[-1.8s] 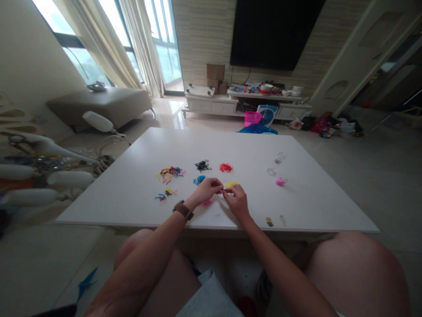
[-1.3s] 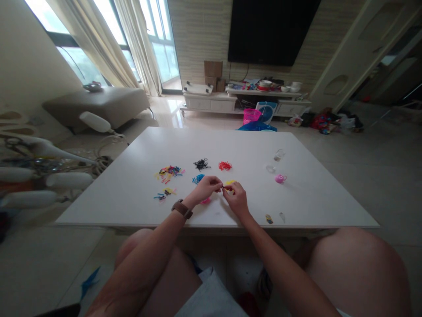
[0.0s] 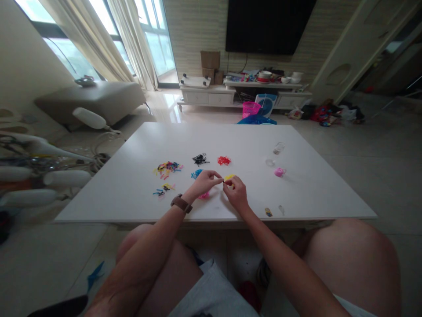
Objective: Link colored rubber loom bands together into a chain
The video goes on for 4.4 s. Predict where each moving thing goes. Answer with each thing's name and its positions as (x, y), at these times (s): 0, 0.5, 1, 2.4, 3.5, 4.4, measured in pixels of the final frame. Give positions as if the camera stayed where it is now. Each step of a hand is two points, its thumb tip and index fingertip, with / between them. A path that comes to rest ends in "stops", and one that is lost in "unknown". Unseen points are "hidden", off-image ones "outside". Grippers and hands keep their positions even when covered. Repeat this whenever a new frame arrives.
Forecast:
black rubber loom band: (223, 180) (217, 177) (206, 162) hidden hidden hidden
left hand: (223, 179)/(221, 181) (211, 171)/(211, 174) (202, 162)/(204, 162) (199, 170)/(203, 162) (210, 169)/(208, 166) (200, 189)/(202, 186)
right hand: (225, 184)/(225, 186) (224, 185)/(223, 189) (226, 183)/(226, 185) (206, 169)/(205, 172) (236, 177)/(235, 178) (238, 178)/(236, 180)

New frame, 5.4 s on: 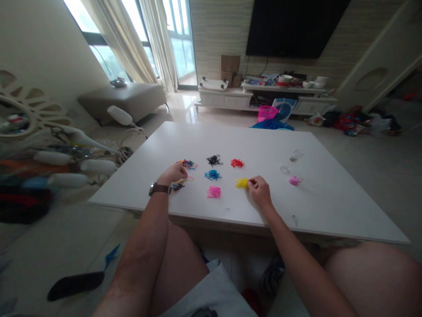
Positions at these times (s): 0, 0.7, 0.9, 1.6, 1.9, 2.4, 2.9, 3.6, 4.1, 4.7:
yellow rubber loom band: hidden hidden hidden (233, 183) (233, 186) (236, 187) (242, 185) (246, 184) hidden hidden
left hand: (186, 179)/(186, 180) (189, 180)/(192, 178) (190, 179)/(193, 178) (231, 183)/(231, 179) (234, 187)/(234, 183) (234, 188)/(233, 182) (234, 184)/(231, 183) (232, 183)/(229, 179) (233, 188)/(232, 183) (234, 186)/(233, 182)
right hand: (250, 184)/(248, 185) (250, 183)/(249, 185) (250, 183)/(249, 185) (237, 188)/(235, 184) (235, 188)/(232, 187) (239, 186)/(238, 187) (245, 185)/(243, 185) (248, 184)/(246, 185) (237, 186)/(236, 186) (236, 187)/(235, 190)

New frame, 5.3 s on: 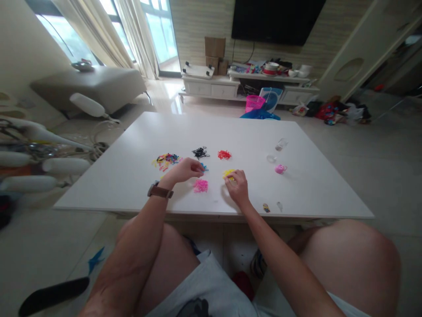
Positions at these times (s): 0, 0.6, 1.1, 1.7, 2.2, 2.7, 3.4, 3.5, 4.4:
black rubber loom band: hidden hidden hidden hidden hidden (180, 173) (217, 179) (217, 180) (220, 176)
left hand: (204, 176)/(205, 173) (177, 168)/(176, 167) (166, 180)/(166, 180) (162, 179)/(163, 179) (172, 180)/(174, 178) (178, 178)/(181, 174) (214, 184)/(217, 180) (211, 181)/(214, 180) (213, 174)/(213, 175)
right hand: (227, 177)/(226, 181) (227, 178)/(226, 181) (227, 178)/(226, 181) (227, 178)/(226, 182) (226, 179)/(226, 182) (226, 178)/(226, 183) (220, 184)/(217, 185) (221, 182)/(219, 183) (227, 178)/(226, 181)

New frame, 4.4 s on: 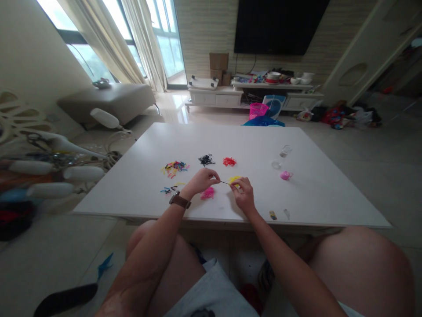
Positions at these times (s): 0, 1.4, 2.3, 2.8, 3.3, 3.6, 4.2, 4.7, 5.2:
black rubber loom band: (225, 183) (211, 157) hidden hidden hidden hidden hidden hidden hidden
yellow rubber loom band: hidden hidden (244, 173) (253, 168) stops
left hand: (218, 180)/(218, 181) (198, 165)/(201, 160) (251, 176)/(248, 168) (255, 172)/(253, 171) (247, 167)/(248, 170) (246, 168)/(248, 171) (246, 168)/(247, 172) (250, 168)/(248, 173) (251, 167)/(249, 173)
right hand: (232, 185)/(231, 187) (211, 158)/(212, 160) (246, 173)/(245, 176) (256, 167)/(255, 169) (252, 166)/(251, 168) (252, 166)/(251, 168) (252, 166)/(252, 168) stops

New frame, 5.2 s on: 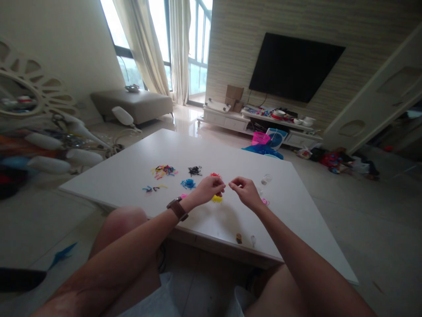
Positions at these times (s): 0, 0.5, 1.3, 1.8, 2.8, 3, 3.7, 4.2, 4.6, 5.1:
yellow rubber loom band: (227, 184) (227, 185) (213, 189) (213, 191) hidden hidden hidden hidden hidden hidden
left hand: (226, 186)/(224, 190) (221, 185)/(221, 191) (211, 189)/(211, 192) (212, 190)/(210, 197) (151, 172)/(149, 169) (152, 175)/(151, 172) (153, 171)/(153, 171) (155, 175)/(155, 176) (155, 179)/(154, 180) (158, 173)/(156, 173)
right hand: (230, 183)/(230, 187) (234, 181)/(234, 186) (244, 180)/(244, 183) (242, 188)/(239, 191) (247, 201)/(247, 206) (245, 201)/(245, 205) (241, 200)/(241, 204) stops

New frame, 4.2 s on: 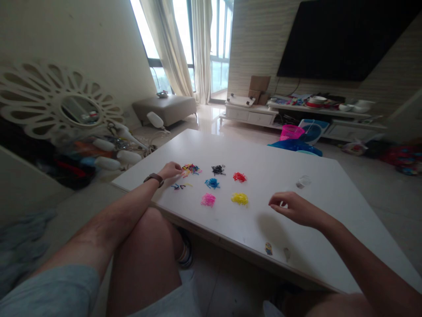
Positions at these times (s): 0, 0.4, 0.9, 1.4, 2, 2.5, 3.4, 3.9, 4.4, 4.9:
red rubber loom band: hidden (183, 174) (184, 170) (247, 190) (265, 195) (264, 194) (263, 195) (263, 187) (265, 183) (255, 185)
left hand: (181, 173)/(182, 174) (182, 177)/(181, 177) (185, 171)/(183, 171) (245, 193)/(246, 193) (264, 198)/(264, 198) (250, 196)/(258, 196) (263, 199)/(261, 195) (254, 185)/(253, 187) (252, 181)/(252, 183) (252, 187)/(250, 188)
right hand: (272, 207)/(270, 211) (271, 208)/(270, 212) (270, 209)/(270, 212) (265, 203)/(263, 204) (269, 195)/(267, 197) (269, 193)/(268, 194) (265, 194)/(265, 195) (272, 189)/(273, 191) (278, 186)/(278, 188) (273, 190)/(273, 190)

